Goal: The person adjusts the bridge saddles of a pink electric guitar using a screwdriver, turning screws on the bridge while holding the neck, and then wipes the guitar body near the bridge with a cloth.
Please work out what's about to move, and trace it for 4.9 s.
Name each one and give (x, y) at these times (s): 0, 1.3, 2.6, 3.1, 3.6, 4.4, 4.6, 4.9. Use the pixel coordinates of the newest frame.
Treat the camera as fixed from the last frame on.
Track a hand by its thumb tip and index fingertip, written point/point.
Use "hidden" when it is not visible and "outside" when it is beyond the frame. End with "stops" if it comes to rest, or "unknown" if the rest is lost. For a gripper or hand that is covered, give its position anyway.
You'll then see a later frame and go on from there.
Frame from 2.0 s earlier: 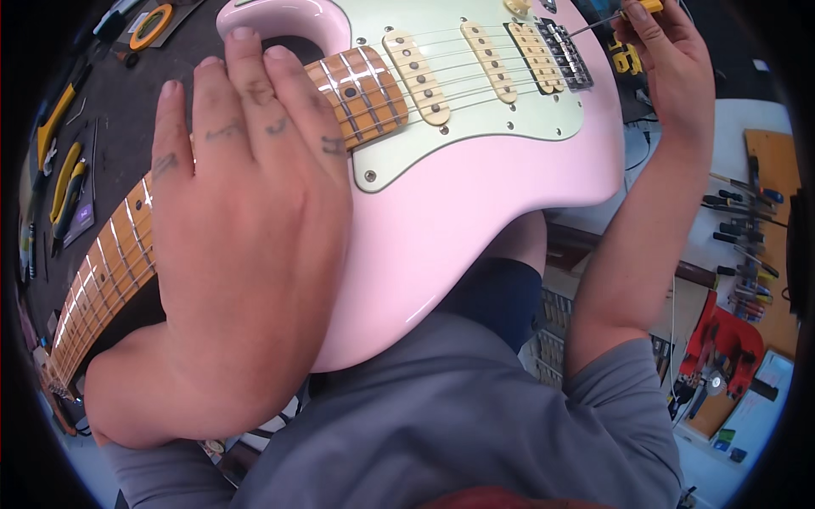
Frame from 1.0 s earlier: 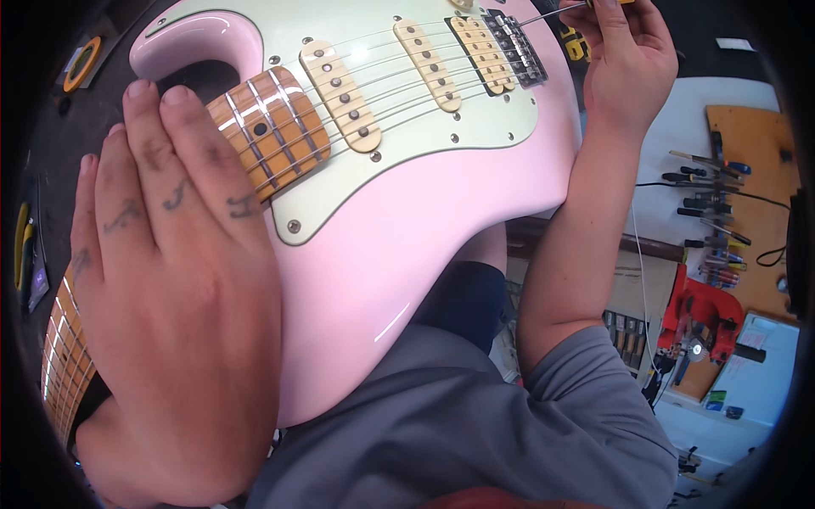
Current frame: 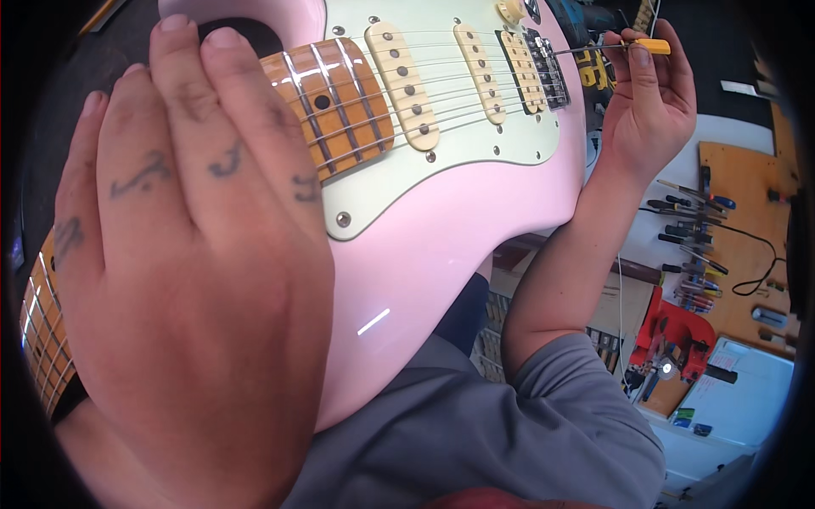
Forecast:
yellow-handled screwdriver: (627, 46) (627, 47) (647, 59) (592, 78) (618, 61) (630, 54) stops
left hand: (168, 154)/(208, 30) (177, 156)/(210, 38) (184, 149)/(210, 39) (183, 154)/(211, 43) (187, 156)/(212, 45) (179, 171)/(205, 49) unknown
right hand: (643, 51)/(652, 28) (645, 48)/(653, 26) (638, 58)/(639, 36) (578, 83)/(560, 59) (601, 64)/(592, 40) (652, 48)/(655, 38) (646, 43)/(653, 44) (645, 45)/(655, 48)

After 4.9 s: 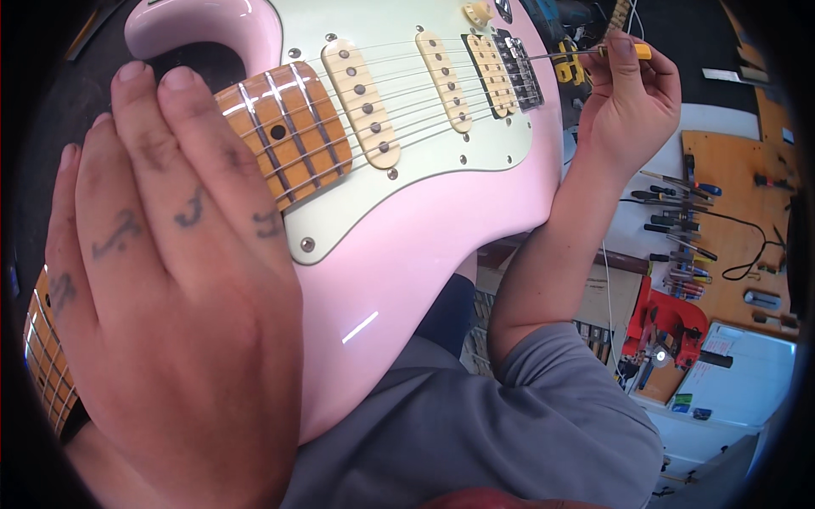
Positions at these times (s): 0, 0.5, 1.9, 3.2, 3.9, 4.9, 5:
pink electric guitar: (367, 121) (366, 121) (366, 123) (366, 125) (359, 123) (357, 132) (385, 162)
yellow-handled screwdriver: (604, 51) (602, 46) (606, 54) (603, 51) (563, 48) (517, 66) (529, 71)
left hand: (150, 206)/(165, 85) (151, 202)/(167, 79) (154, 200)/(166, 81) (156, 203)/(164, 88) (162, 199)/(172, 79) (272, 135)/(335, 30) (467, 65)/(482, 41)
right hand: (620, 39)/(630, 42) (628, 43)/(630, 23) (632, 54)/(636, 39) (623, 47)/(627, 31) (545, 50)/(531, 29) (507, 71)/(506, 58) (515, 74)/(511, 59)

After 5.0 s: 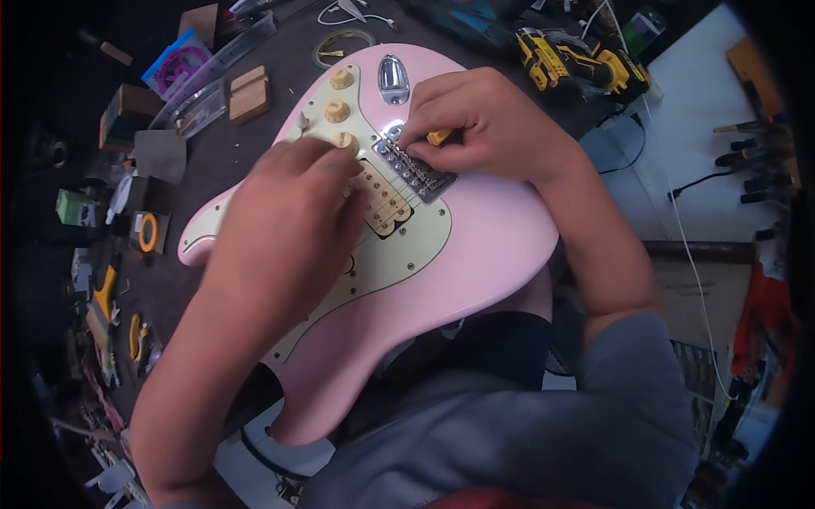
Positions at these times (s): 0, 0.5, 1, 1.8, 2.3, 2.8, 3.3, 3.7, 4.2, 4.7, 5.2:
pink electric guitar: (312, 299) (313, 293) (318, 294) (295, 302) (295, 303) (293, 306) (338, 306) (298, 262) (305, 256) stops
yellow-handled screwdriver: (437, 136) (418, 137) (417, 137) (408, 129) (407, 123) (457, 60) (447, 144) (424, 116) (409, 124) (399, 124) (454, 166)
left hand: (341, 203)/(344, 172) (378, 160)/(374, 149) (378, 162)/(372, 156) (360, 154)/(359, 141) (366, 151)/(366, 136) (362, 153)/(365, 138) (374, 182)/(377, 163) (364, 244)/(355, 178) (375, 257)/(357, 175) (372, 252)/(356, 173) (383, 235)/(385, 188)
right hand: (421, 152)/(410, 140) (411, 146)/(400, 133) (410, 154)/(402, 139) (402, 135)/(389, 119) (399, 140)/(382, 124) (438, 84)/(430, 69) (439, 160)/(434, 145) (424, 125)/(405, 118) (413, 134)/(390, 131) (411, 126)/(386, 115) (454, 185)/(447, 161)

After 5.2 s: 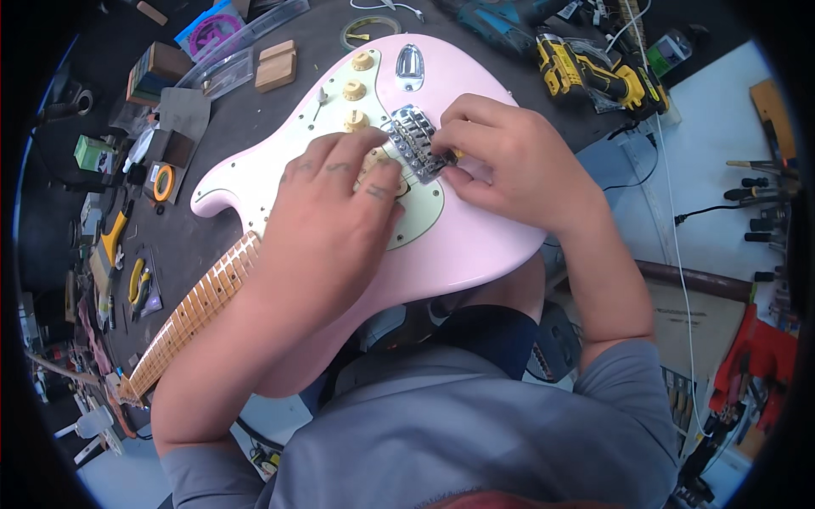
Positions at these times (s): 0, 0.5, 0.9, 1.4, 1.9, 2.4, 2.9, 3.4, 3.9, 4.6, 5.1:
pink electric guitar: (312, 223) (309, 224) (279, 251) (285, 245) (288, 246) (278, 247) stops
yellow-handled screwdriver: (456, 155) (449, 172) (542, 78) (483, 118) (471, 134) (484, 125) (502, 121) (490, 114) (489, 132) (497, 124) (550, 104)
left hand: (382, 210)/(389, 167) (370, 200)/(377, 163) (265, 263)/(258, 225) (297, 272)/(300, 251) (296, 275)/(292, 257) (95, 226)/(91, 205) (124, 245)/(125, 219) (126, 241)/(131, 210) (132, 242)/(136, 212) (139, 239)/(137, 209) (139, 330)/(122, 304)
right hand: (454, 173)/(450, 150) (433, 176)/(437, 157) (526, 110)/(495, 75) (479, 116)/(477, 85) (471, 137)/(467, 105) (458, 119)/(470, 108) (469, 117)/(487, 107) (459, 113)/(471, 98) (471, 136)/(468, 120) (475, 127)/(478, 118) (504, 125)/(495, 117)

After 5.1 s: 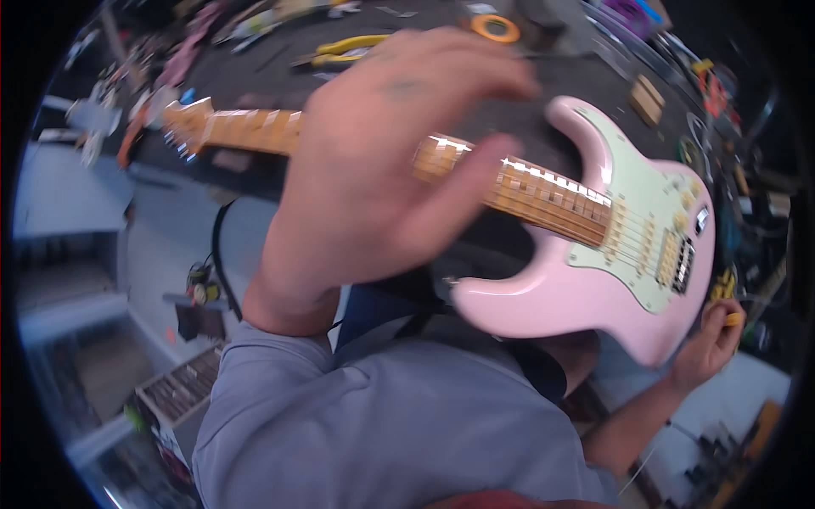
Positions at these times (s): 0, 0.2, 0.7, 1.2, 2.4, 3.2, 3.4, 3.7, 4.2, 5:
yellow-handled screwdriver: (731, 318) (673, 282) (680, 315) (674, 299) (724, 309) (687, 289) (744, 313) (725, 295) (716, 290) (712, 281)
left hand: (467, 120)/(492, 74) (180, 168)/(186, 163) (174, 161)/(180, 168) (184, 163)/(181, 157) (184, 161)/(180, 157) (342, 173)/(347, 144) (399, 189)/(415, 169) (411, 189)/(427, 168) stops
right hand: (711, 303)/(710, 294) (664, 276)/(668, 272) (671, 300)/(676, 303) (666, 293)/(673, 289) (711, 299)/(709, 293) (684, 290)/(691, 276) (735, 304)/(736, 294) (725, 291)/(726, 282) (713, 284)/(715, 277) (705, 269)/(702, 273)

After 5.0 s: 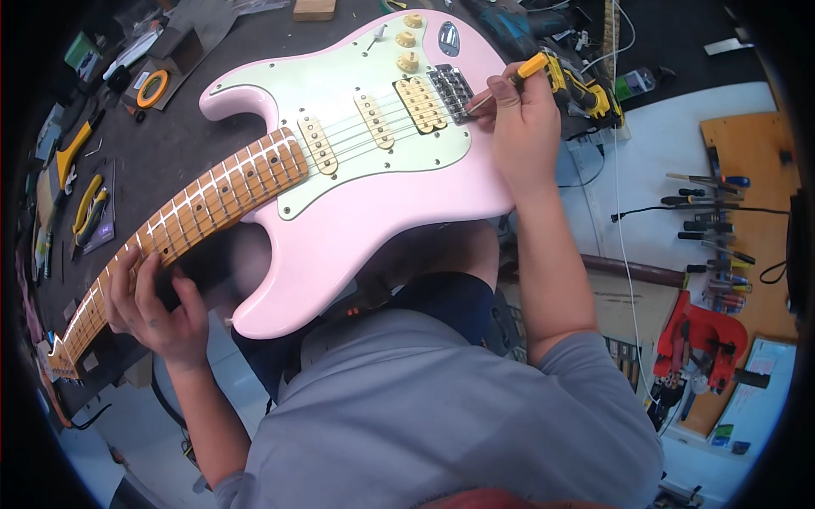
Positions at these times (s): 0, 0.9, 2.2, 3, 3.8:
left hand: (169, 270)/(153, 252) (169, 270)/(152, 253) (173, 270)/(153, 250) (170, 267)/(143, 236) (222, 199)/(220, 143)
right hand: (493, 75)/(496, 82) (496, 79)/(497, 84) (534, 76)/(532, 68) (529, 72)/(534, 52) (533, 71)/(546, 50)

